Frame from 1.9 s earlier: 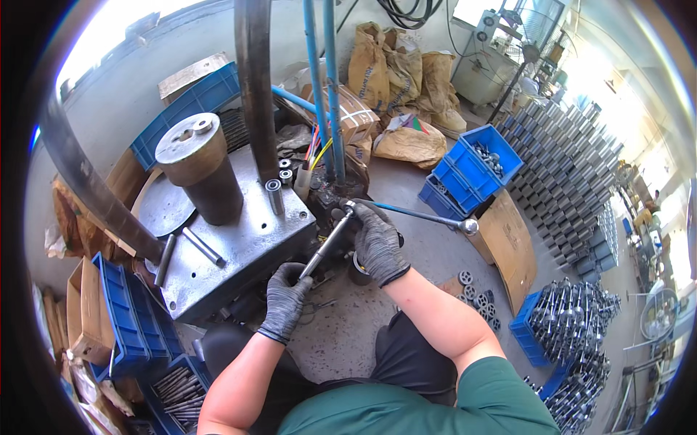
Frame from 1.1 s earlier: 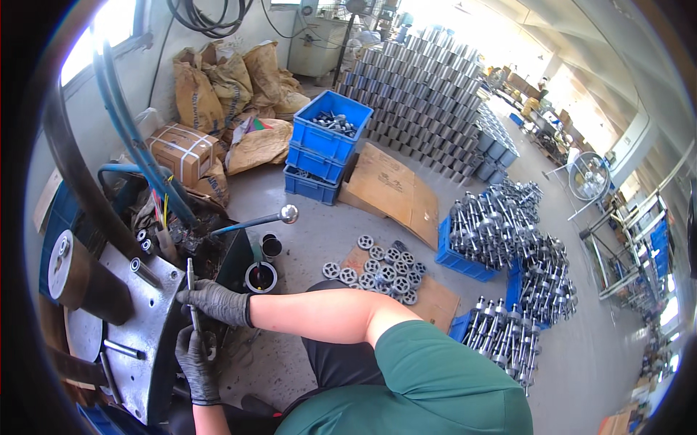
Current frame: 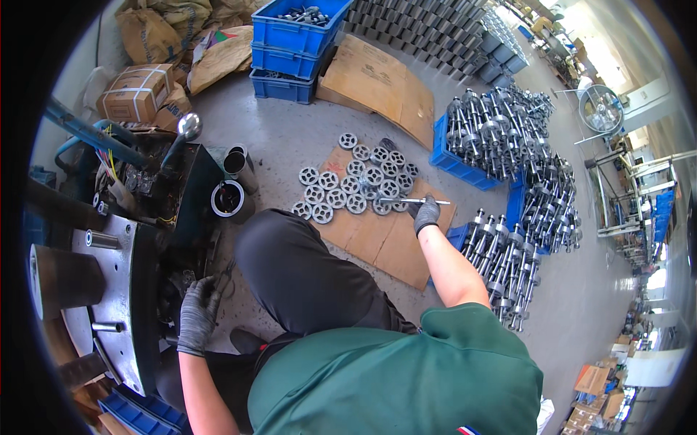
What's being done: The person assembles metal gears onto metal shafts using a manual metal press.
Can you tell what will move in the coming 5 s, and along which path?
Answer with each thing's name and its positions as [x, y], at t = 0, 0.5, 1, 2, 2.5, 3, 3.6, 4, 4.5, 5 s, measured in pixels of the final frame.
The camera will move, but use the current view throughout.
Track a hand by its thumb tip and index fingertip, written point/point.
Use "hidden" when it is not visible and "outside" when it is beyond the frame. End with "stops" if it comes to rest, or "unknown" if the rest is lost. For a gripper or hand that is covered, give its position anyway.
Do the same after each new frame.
stepped steel shaft: [409, 201] [401, 192] [350, 198] [332, 210] [332, 204] [330, 202] [334, 180] [334, 174] [304, 191] [293, 184]
left hand: [215, 295]/[213, 281] [221, 296]/[218, 286] [222, 301]/[218, 290] [222, 312]/[217, 305] [224, 308]/[219, 302] [225, 309]/[219, 302] [232, 303]/[226, 297] [232, 302]/[226, 295] [231, 308]/[224, 302] [232, 300]/[226, 293]
right hand: [428, 192]/[424, 197] [416, 182]/[412, 186] [344, 190]/[345, 194] [318, 213]/[330, 204] [321, 208]/[337, 199] [322, 207]/[339, 199] [327, 201]/[334, 200] [329, 198]/[339, 196] [312, 202]/[322, 197] [310, 212]/[317, 209]

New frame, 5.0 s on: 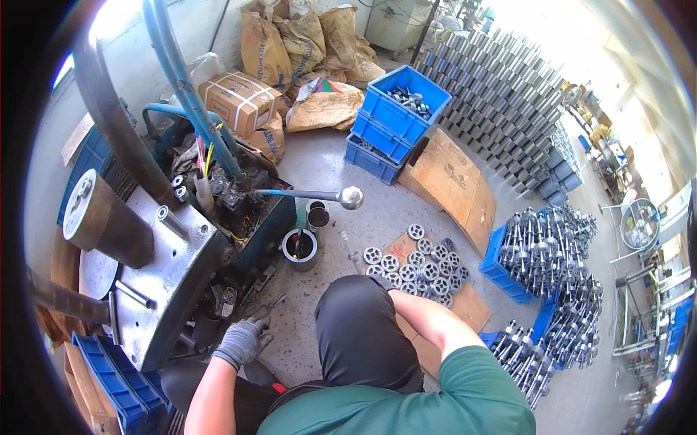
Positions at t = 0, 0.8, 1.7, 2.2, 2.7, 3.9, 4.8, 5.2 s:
stepped steel shaft: [353, 256] [205, 288] [192, 306] [176, 306] [109, 307] [58, 166] stops
spoked metal gear: hidden [283, 293] [256, 303] [228, 309] [159, 303] [76, 193] [72, 195] [75, 190]
long steel pressing sleeve: [135, 295] [135, 295] [132, 297] [128, 294] [64, 296] hidden hidden hidden
blue press lever with ball knob: [305, 195] [305, 195] [284, 194] [283, 193] [285, 195] [274, 202] [292, 225] [297, 221]
left hand: [271, 337]/[265, 328] [240, 298]/[244, 277] [218, 302]/[227, 301] [202, 301]/[207, 301] [138, 301]/[139, 290] [68, 167]/[69, 167] [55, 174]/[64, 169] [59, 173]/[64, 167]
right hand: [361, 285]/[366, 285] [251, 294]/[256, 283] [333, 196]/[322, 178] [324, 196]/[315, 183] [319, 202]/[317, 193] [316, 228]/[299, 215] [335, 275]/[337, 268] [339, 271]/[333, 267]

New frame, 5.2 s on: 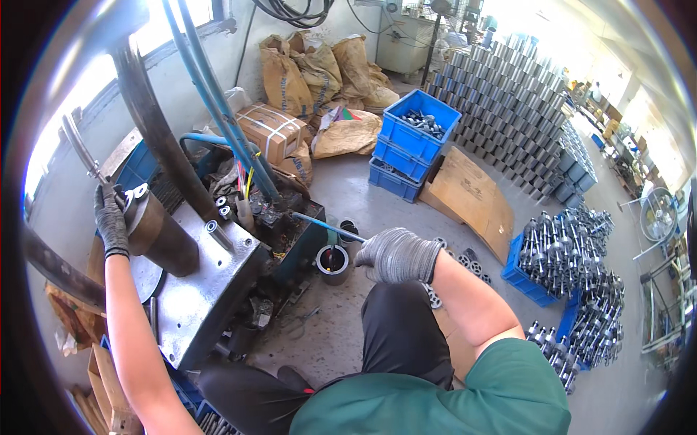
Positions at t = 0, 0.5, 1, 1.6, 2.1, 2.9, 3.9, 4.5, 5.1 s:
stepped steel shaft: [102, 182] [108, 175] [110, 172] [110, 172] [110, 174] [110, 174] [111, 176] [117, 188] [119, 190]
long steel pressing sleeve: [80, 145] [86, 135] [88, 131] [89, 132] [89, 135] [89, 135] [91, 139] [92, 146] [93, 148]
blue press lever with ball knob: [335, 229] [328, 229] [327, 231] [311, 209] [320, 225] [317, 227] [324, 229] [323, 231] [322, 224]
right hand: [372, 269]/[367, 267] [375, 264]/[372, 260] [379, 267]/[375, 263] [339, 197]/[336, 194] [370, 247]/[362, 244] [362, 257]/[352, 248] [368, 256]/[367, 253] [363, 279]/[360, 256] [371, 250]/[361, 247]

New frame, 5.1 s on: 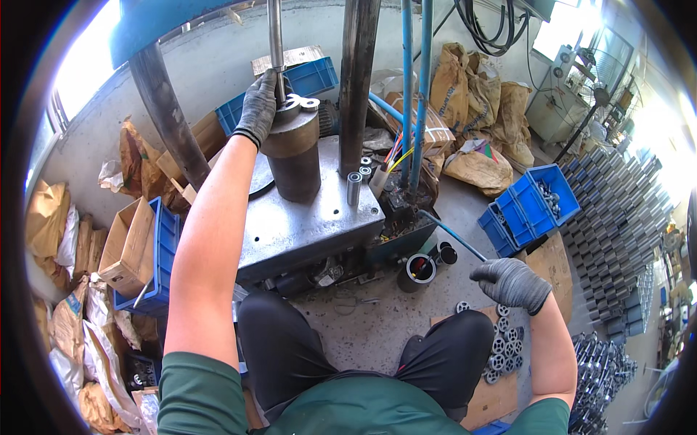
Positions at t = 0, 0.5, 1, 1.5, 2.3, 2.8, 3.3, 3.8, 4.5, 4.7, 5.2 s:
blue press lever with ball knob: [458, 238] [459, 239] [459, 239] [462, 222] [465, 180] [467, 178] [473, 193] [471, 229] stops
small ring bearing: hidden hidden hidden hidden hidden hidden hidden hidden [360, 162] [353, 161] [308, 110]
left hand: [272, 68]/[285, 80] [272, 69]/[285, 80] [272, 69]/[285, 80] [271, 68]/[282, 82] [263, 73]/[264, 71] [254, 76]/[256, 72] [278, 62]/[283, 75] [281, 61]/[289, 76] stops
right hand: [484, 283]/[476, 276] [486, 282]/[477, 277] [485, 286]/[478, 282] [497, 216]/[498, 213] [488, 117]/[498, 123] [491, 118]/[497, 124] [503, 138]/[508, 146] [447, 225]/[445, 215] [359, 189]/[358, 179] [354, 170]/[356, 162] [309, 112]/[311, 105]

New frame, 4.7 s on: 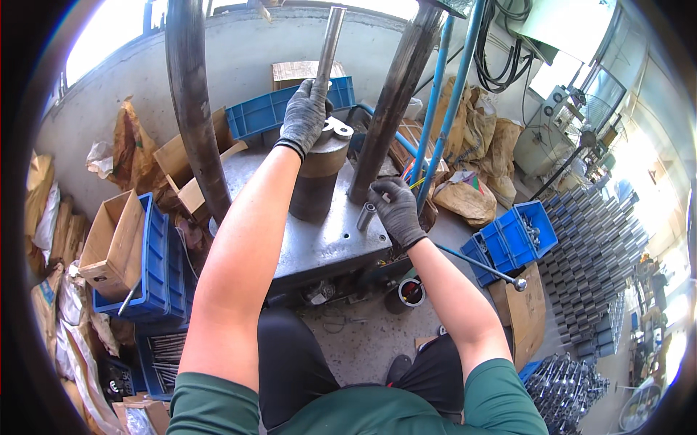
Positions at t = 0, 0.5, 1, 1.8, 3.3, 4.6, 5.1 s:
stepped steel shaft: [319, 96] [317, 99] [293, 82] [323, 77] [337, 80] [343, 85] [342, 87]
spoked metal gear: [326, 126] [326, 125] [319, 104] [335, 101] [340, 96] [347, 95] [348, 96]
long steel pressing sleeve: [329, 47] [328, 49] [241, 48] [297, 16] [346, 10] [355, 15] [355, 16]
blue press lever with ball knob: [472, 261] [472, 261] [472, 261] [472, 261] [465, 217] [456, 276] [458, 272]
small ring bearing: [376, 189] [341, 132] [331, 130] [338, 132] stops
left hand: [323, 78]/[325, 89] [325, 75]/[328, 94] [277, 69]/[290, 77] [314, 45]/[322, 62] [344, 34]/[341, 55] [356, 38]/[351, 59] [356, 37]/[351, 58]
right hand: [371, 197]/[374, 189] [338, 133]/[340, 125] [330, 132]/[335, 121] [369, 172]/[371, 169] [504, 163]/[503, 158] [476, 328]/[475, 326] [485, 314]/[477, 311]

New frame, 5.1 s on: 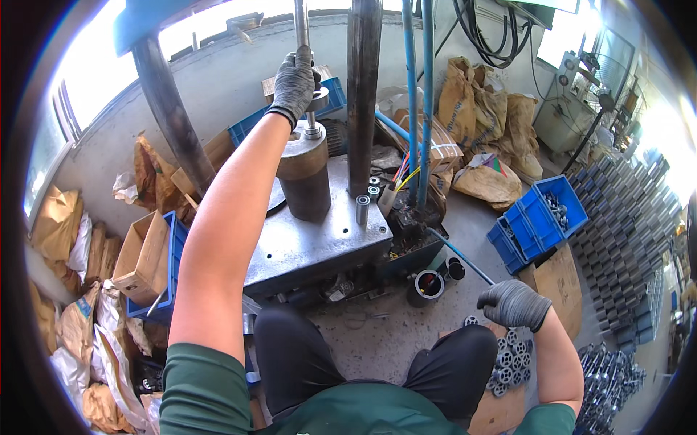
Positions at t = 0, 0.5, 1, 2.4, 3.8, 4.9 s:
blue press lever with ball knob: [464, 259] [464, 253] [467, 223] [460, 251] [461, 253] [470, 245]
right hand: [490, 304]/[483, 300] [489, 298]/[484, 293] [506, 181]/[504, 176] [486, 292]/[479, 286] [486, 298]/[479, 293] [499, 250]/[496, 243]

